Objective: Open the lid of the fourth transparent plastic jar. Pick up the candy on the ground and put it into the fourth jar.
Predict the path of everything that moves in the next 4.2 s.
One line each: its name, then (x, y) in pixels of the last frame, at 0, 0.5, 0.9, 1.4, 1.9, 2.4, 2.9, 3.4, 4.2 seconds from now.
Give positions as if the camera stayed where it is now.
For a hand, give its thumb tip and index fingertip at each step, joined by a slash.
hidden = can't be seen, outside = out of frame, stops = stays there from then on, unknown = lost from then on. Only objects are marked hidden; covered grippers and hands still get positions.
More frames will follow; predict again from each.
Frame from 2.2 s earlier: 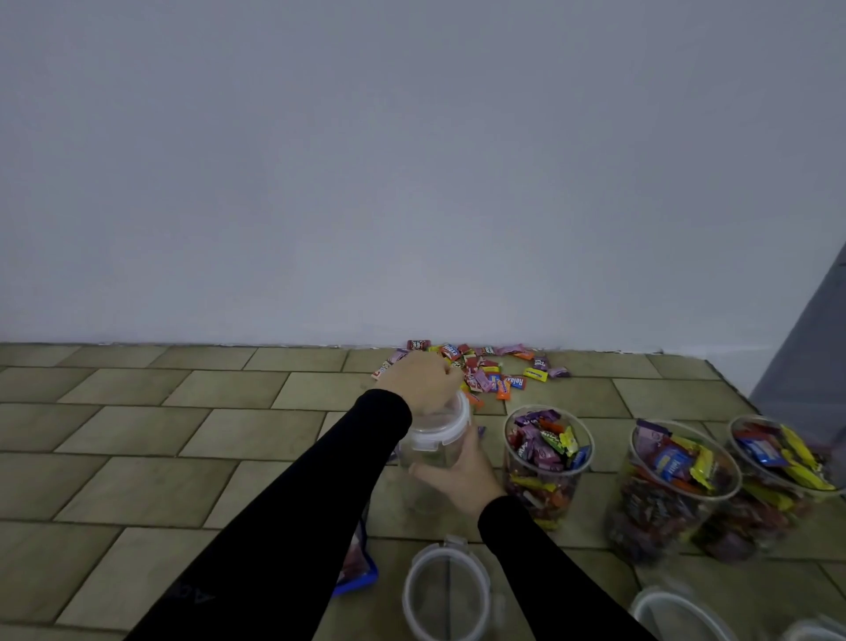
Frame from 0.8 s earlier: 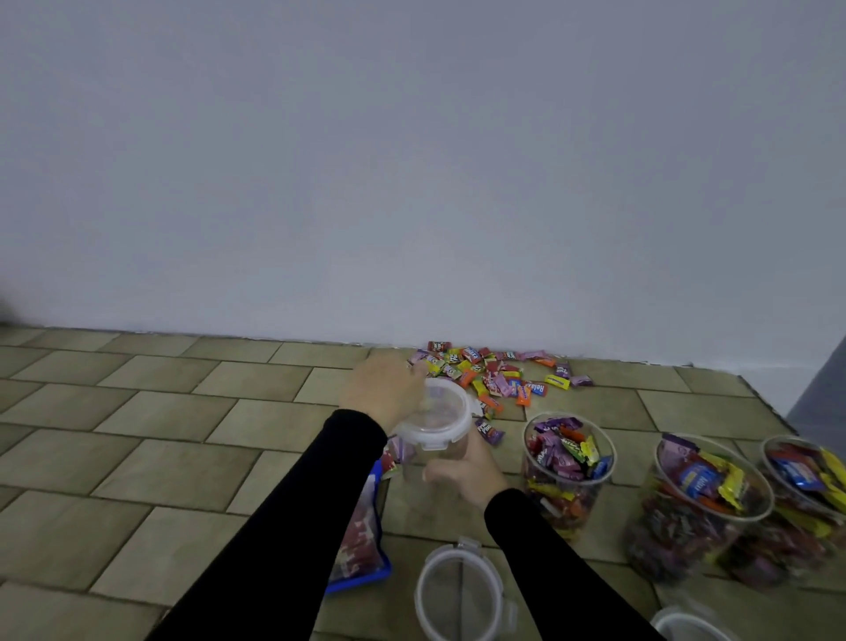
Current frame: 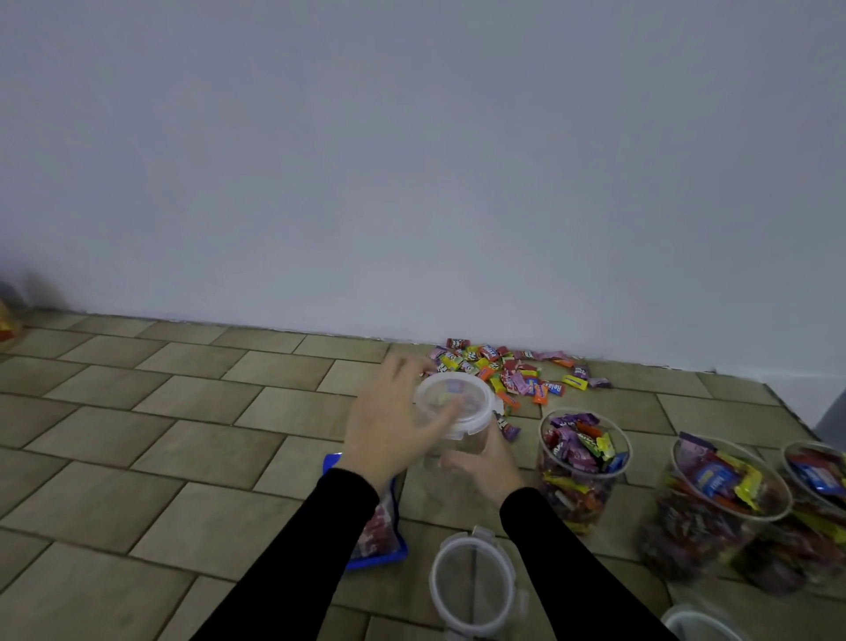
clear plastic jar: (451, 453) (456, 459) (459, 464) (453, 441) (443, 441) (439, 444) (434, 450) stops
round white-rimmed clip lid: (455, 403) (454, 396) (458, 402) (381, 373) (294, 446) (296, 449) (288, 455) stops
left hand: (462, 394)/(437, 376) (458, 425)/(454, 371) (454, 424)/(470, 379) (363, 367)/(372, 370) (281, 456)/(268, 438) (302, 472)/(265, 458) (372, 419)/(354, 416) (402, 444)/(384, 413) (450, 391)/(436, 361)
right hand: (432, 464)/(454, 409) (453, 443)/(458, 413) (438, 460)/(462, 412) (429, 468)/(455, 405) (411, 469)/(444, 408) (410, 467)/(452, 404) (434, 478)/(462, 414) (474, 425)/(467, 412) (471, 394)/(490, 368)

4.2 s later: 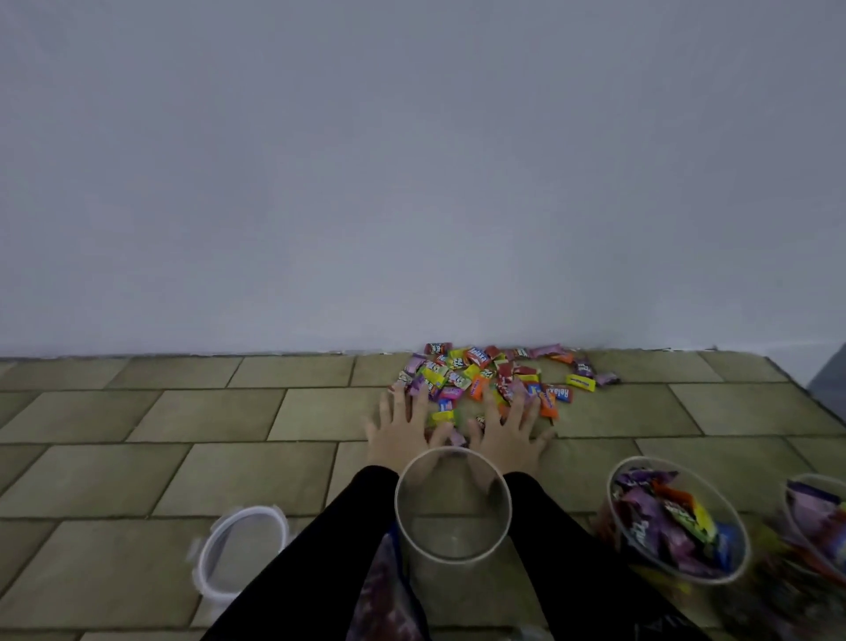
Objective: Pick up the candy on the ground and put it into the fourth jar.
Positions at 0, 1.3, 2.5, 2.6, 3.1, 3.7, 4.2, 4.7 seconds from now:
handful of wrapped candies: (453, 399) (449, 396) (449, 315) (447, 327) (424, 389) (433, 396) (435, 393) (433, 402)
left hand: (446, 417)/(422, 378) (429, 382)/(420, 385) (424, 301)/(434, 321) (425, 313)/(437, 335) (420, 371)/(435, 403) (436, 390)/(444, 419) (431, 397)/(448, 407) (437, 424)/(453, 428)
right hand: (471, 415)/(488, 379) (471, 373)/(479, 387) (489, 295)/(474, 321) (484, 312)/(470, 347) (447, 399)/(473, 462) (465, 415)/(456, 426) (459, 419)/(467, 397) (453, 410)/(465, 406)

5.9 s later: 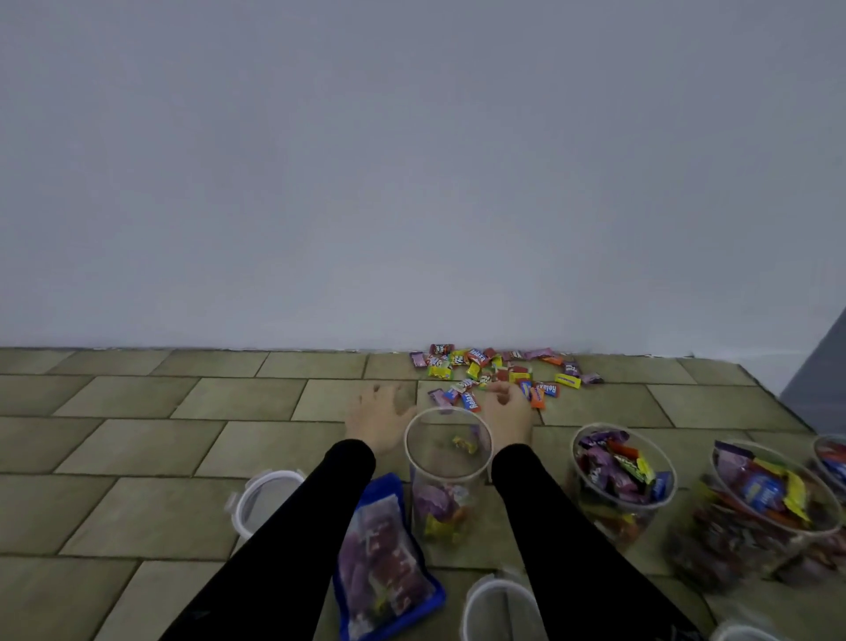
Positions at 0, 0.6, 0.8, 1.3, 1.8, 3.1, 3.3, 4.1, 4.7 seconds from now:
handful of wrapped candies: (463, 370) (463, 370) (463, 370) (457, 369) (457, 385) (453, 339) (448, 354) (444, 365) (439, 392)
left hand: (419, 408)/(397, 386) (451, 392)/(431, 359) (456, 380)/(440, 347) (452, 366)/(447, 354) (446, 377)/(433, 376) (438, 326)/(442, 339) (438, 341)/(441, 351) (432, 346)/(440, 360) (439, 371)/(441, 377)
right hand: (488, 395)/(483, 390) (458, 385)/(479, 366) (458, 371)/(475, 349) (460, 373)/(472, 371) (459, 368)/(478, 369) (457, 325)/(470, 319) (452, 340)/(459, 335) (451, 363)/(457, 347) (446, 372)/(446, 397)

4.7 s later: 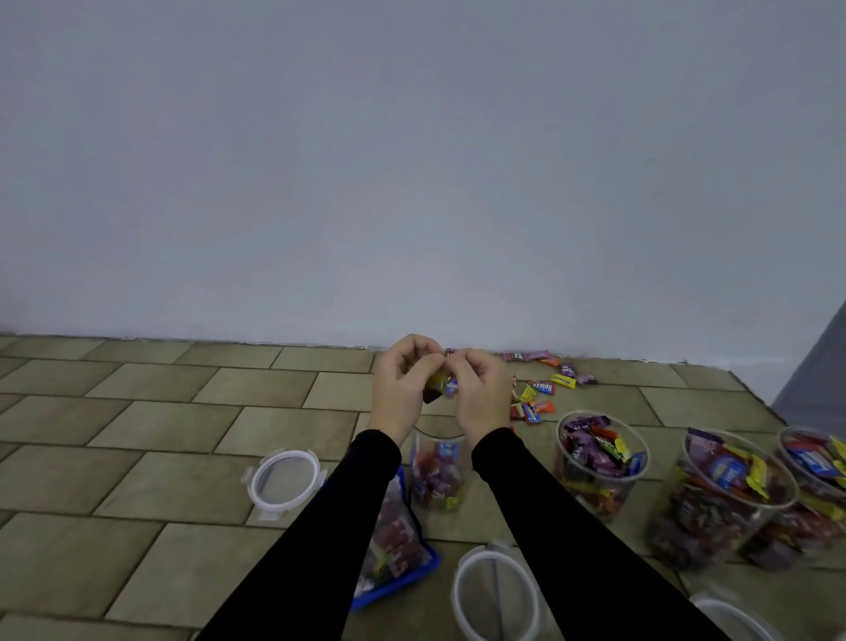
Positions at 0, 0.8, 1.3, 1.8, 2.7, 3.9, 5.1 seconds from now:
handful of wrapped candies: (440, 381) (445, 479) hidden hidden hidden hidden hidden
handful of wrapped candies: hidden (514, 368) (514, 368) (508, 369) (505, 381) (501, 374) (509, 293)
left hand: (440, 358)/(441, 363) (522, 302)/(516, 291) (512, 349)/(480, 341) (507, 355)/(474, 349) (508, 367)/(483, 360) (493, 364)/(484, 369) (503, 280)/(496, 294)
right hand: (446, 358)/(445, 381) (530, 291)/(524, 297) (570, 357)/(574, 357) (545, 368)/(549, 354) (516, 377)/(515, 357) (518, 359)/(522, 363) (529, 275)/(520, 282)

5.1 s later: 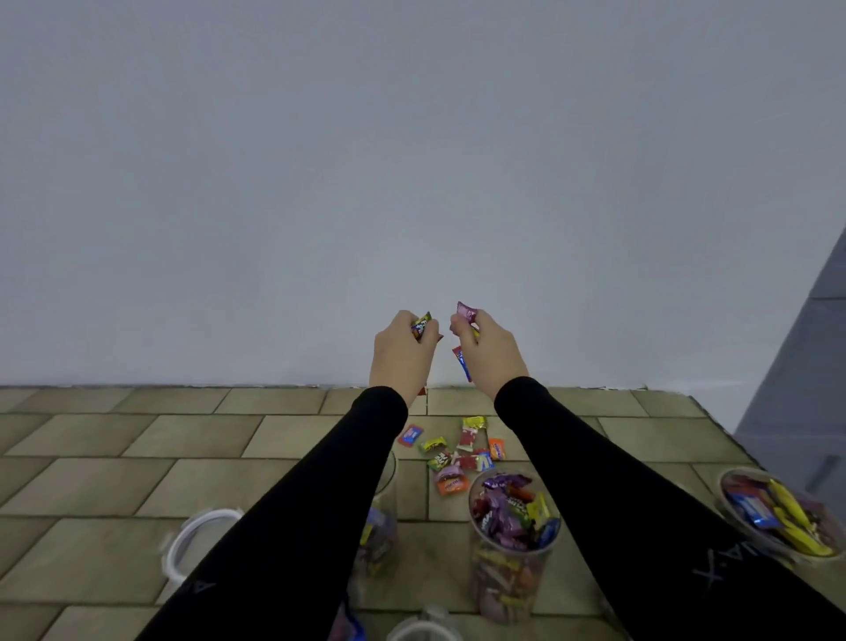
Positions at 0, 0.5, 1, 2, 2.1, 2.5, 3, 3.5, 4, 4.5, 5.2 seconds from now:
handful of wrapped candies: (446, 330) (363, 382) (350, 399) (351, 406) (350, 408) (350, 402) (329, 397) (353, 515) (353, 515) hidden hidden
left hand: (431, 320)/(425, 336) (351, 366)/(351, 385) (334, 373)/(338, 393) (343, 381)/(356, 413) (339, 380)/(349, 413) (338, 381)/(348, 403) (342, 390)/(333, 419) (365, 420)/(361, 430) (364, 419)/(360, 423) (464, 418)/(459, 397) (483, 437)/(436, 413)
right hand: (458, 314)/(453, 320) (374, 359)/(369, 362) (364, 382)/(364, 379) (349, 386)/(352, 416) (351, 391)/(349, 423) (350, 400)/(348, 423) (342, 404)/(336, 423) (376, 433)/(350, 439) (370, 418)/(347, 423) (499, 378)/(492, 386) (506, 431)/(521, 403)

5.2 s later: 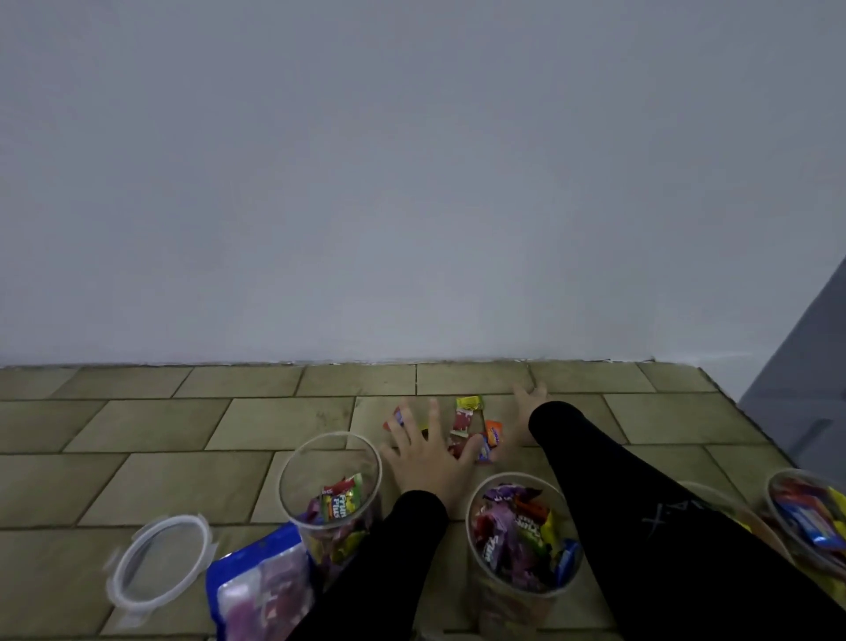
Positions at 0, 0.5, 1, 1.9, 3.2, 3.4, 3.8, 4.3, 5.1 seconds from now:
clear plastic jar: (330, 505) (330, 505) (330, 505) (330, 505) (330, 505) (330, 505) (330, 505) (330, 505) (352, 496)
handful of wrapped candies: (465, 426) (459, 412) (451, 415) (464, 385) (324, 432) (326, 437) (331, 453) (332, 495) (346, 486)
left hand: (485, 427)/(430, 395) (460, 422)/(434, 426) (443, 423)/(437, 440) (445, 383)/(444, 382) (314, 436)/(335, 425) (309, 454)/(326, 442) (303, 453)/(327, 433) (294, 463)/(325, 426) (394, 502)/(326, 427)
right hand: (506, 412)/(522, 380) (468, 415)/(465, 383) (466, 423)/(451, 405) (498, 391)/(491, 383) (356, 432)/(357, 456) (351, 437)/(347, 456) (350, 476)/(338, 430) (334, 476)/(332, 419) (483, 409)/(487, 407)

